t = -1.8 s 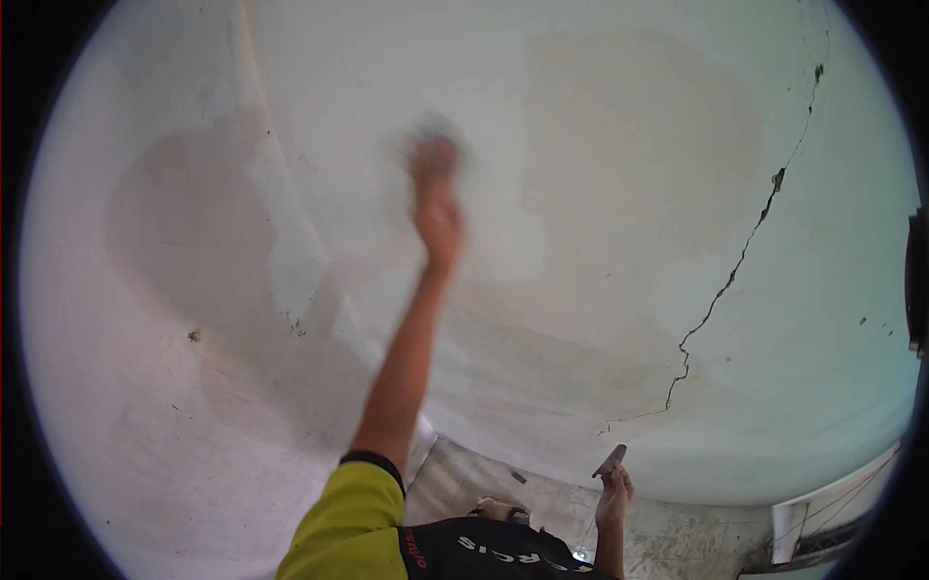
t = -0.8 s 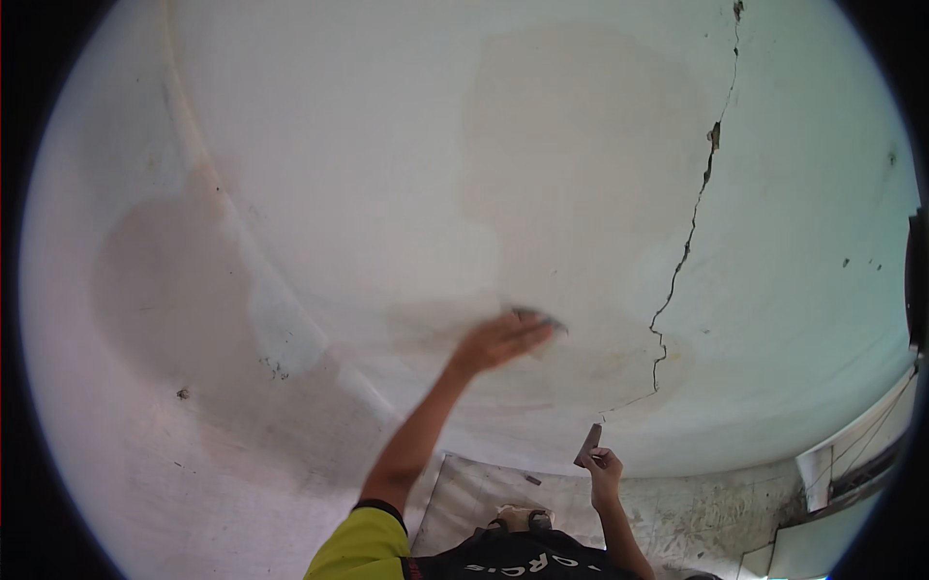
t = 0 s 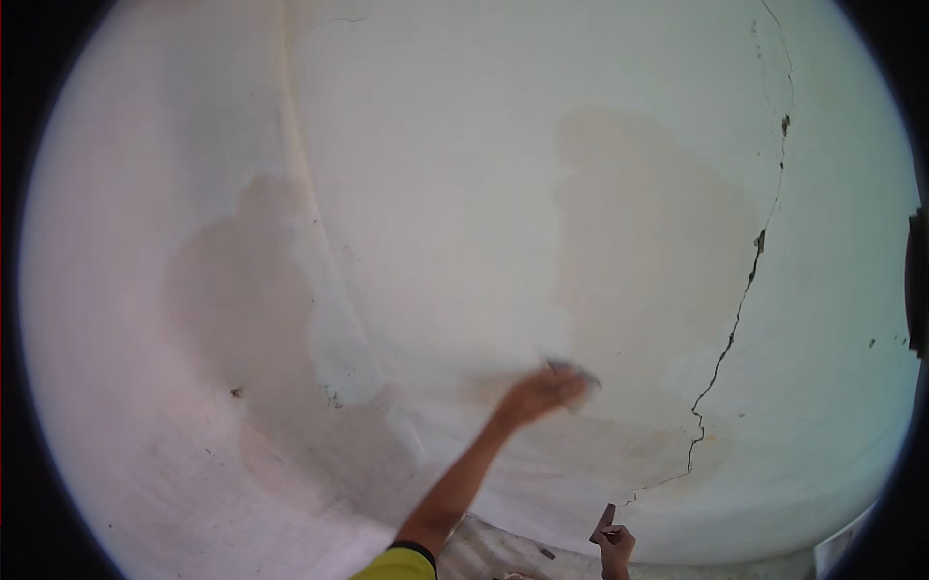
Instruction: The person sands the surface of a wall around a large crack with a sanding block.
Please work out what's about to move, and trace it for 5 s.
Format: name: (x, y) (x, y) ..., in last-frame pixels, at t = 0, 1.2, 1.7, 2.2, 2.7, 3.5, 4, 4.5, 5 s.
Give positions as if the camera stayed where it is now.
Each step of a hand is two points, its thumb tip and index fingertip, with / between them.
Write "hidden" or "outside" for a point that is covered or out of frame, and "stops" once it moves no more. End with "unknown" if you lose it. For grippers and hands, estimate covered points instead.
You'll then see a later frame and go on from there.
worn grey sandpaper sheet: (572, 383) (484, 576) (489, 567) (665, 317) (794, 323) (683, 465) (709, 487) (597, 521) (636, 472)
narrow brown sanding block: (604, 523) (499, 547) (440, 562) (416, 550) (450, 546) (473, 537) (487, 533) (467, 541) (468, 543)
left hand: (552, 388)/(574, 375) (471, 564)/(494, 563) (448, 568)/(455, 566) (418, 551)/(427, 548) (449, 549)/(459, 548) (485, 541)/(492, 539) (482, 537)/(491, 535) (459, 544)/(469, 542) (459, 546)/(469, 544)
right hand: (596, 536)/(604, 532) (513, 549)/(509, 548) (485, 567)/(485, 559) (672, 355)/(664, 338) (780, 357)/(781, 328) (695, 493)/(691, 475) (715, 501)/(713, 492) (601, 531)/(600, 521) (647, 479)/(639, 458)

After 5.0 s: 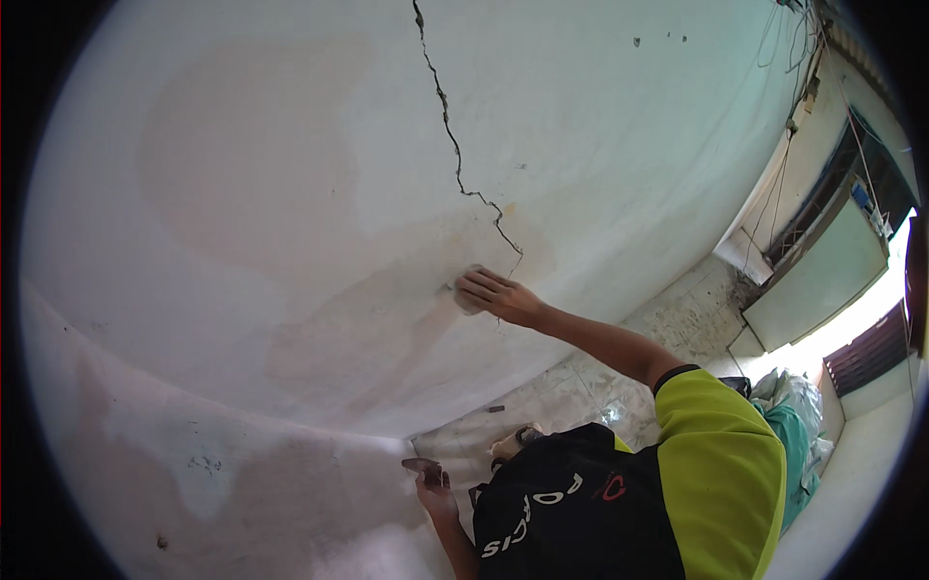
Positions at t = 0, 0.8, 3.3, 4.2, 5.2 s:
worn grey sandpaper sheet: (473, 290) (482, 309) (288, 315) (95, 102) (115, 181)
narrow brown sanding block: (421, 465) (442, 433) (390, 492) (411, 502) (402, 484)
left hand: (419, 475)/(423, 465) (441, 446)/(447, 437) (409, 495)/(406, 489) (426, 499)/(421, 495) (417, 477)/(413, 475)
right hand: (491, 288)/(464, 276) (502, 318)/(464, 311) (288, 295)/(277, 301) (139, 92)/(101, 122) (141, 178)/(119, 188)

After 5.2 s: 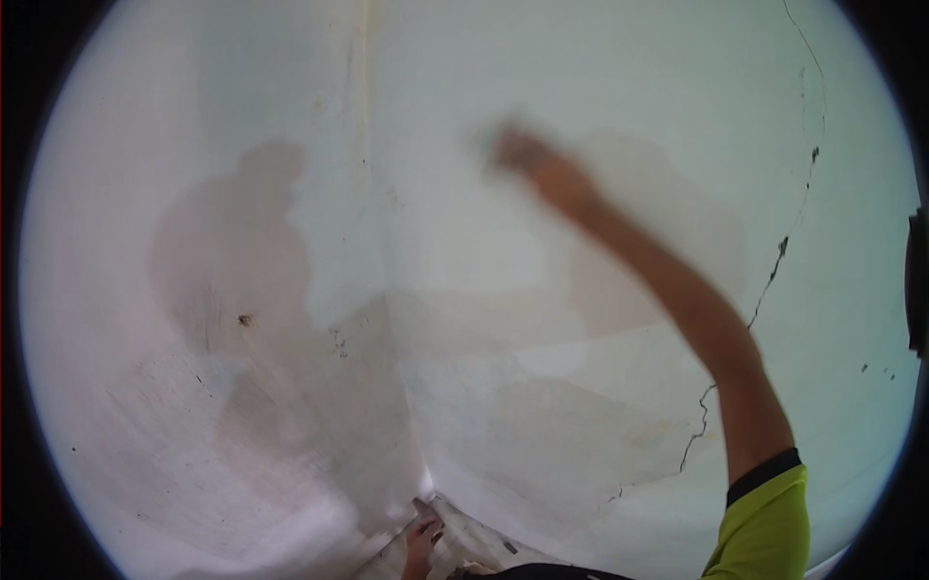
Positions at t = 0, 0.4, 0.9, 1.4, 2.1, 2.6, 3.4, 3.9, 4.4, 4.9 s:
worn grey sandpaper sheet: (512, 149) (521, 58) (451, 267) (465, 235) (500, 267) (759, 139) (652, 558) (702, 522) hidden outside
narrow brown sanding block: (427, 512) (395, 523) (404, 522) (404, 512) (406, 518) (472, 526) (597, 521) (643, 504) (622, 451) (593, 382)
left hand: (441, 520)/(440, 516) (409, 537)/(409, 531) (418, 534)/(418, 528) (414, 526)/(415, 522) (418, 531)/(419, 526) (422, 527)/(423, 521) (591, 535)/(597, 531) (631, 529)/(639, 517) (542, 507)/(540, 494) (517, 443)/(507, 426)
right hand: (533, 172)/(511, 157) (542, 90)/(505, 80) (471, 266)/(464, 264) (476, 238)/(465, 237) (530, 265)/(510, 262) (776, 202)/(750, 156) (655, 571)/(653, 559) (703, 531)/(698, 522) unknown

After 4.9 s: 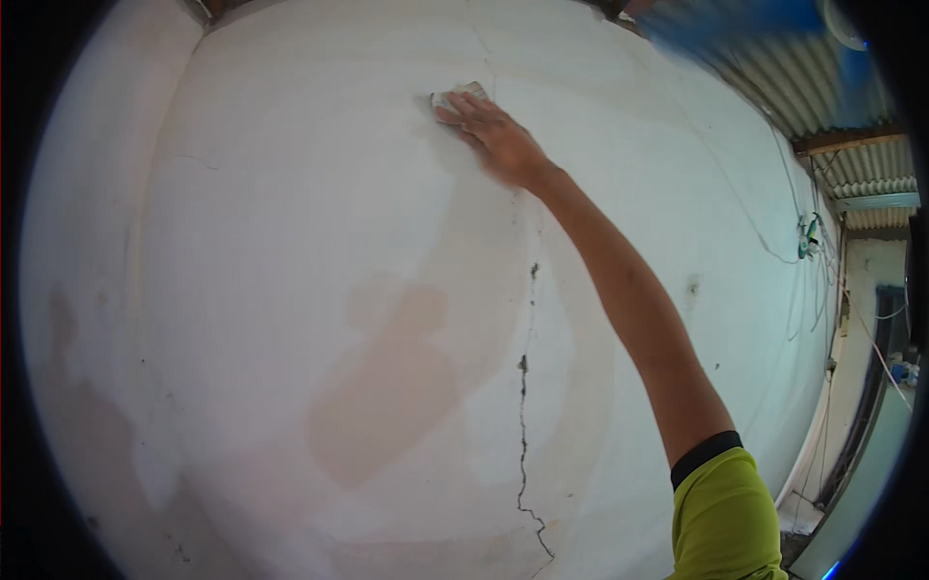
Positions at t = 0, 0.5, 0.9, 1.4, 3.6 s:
worn grey sandpaper sheet: (459, 104) (539, 71) (349, 69) (347, 82) (574, 93)
narrow brown sanding block: (408, 537) (338, 484) (358, 476) (169, 511) hidden
left hand: outside (398, 502)/(342, 472) (401, 495)/(358, 469) (178, 527)/(175, 522) unknown
right hand: (465, 130)/(443, 109) (530, 83)/(528, 57) (340, 88)/(335, 60) (353, 102)/(333, 76) (558, 98)/(567, 74)

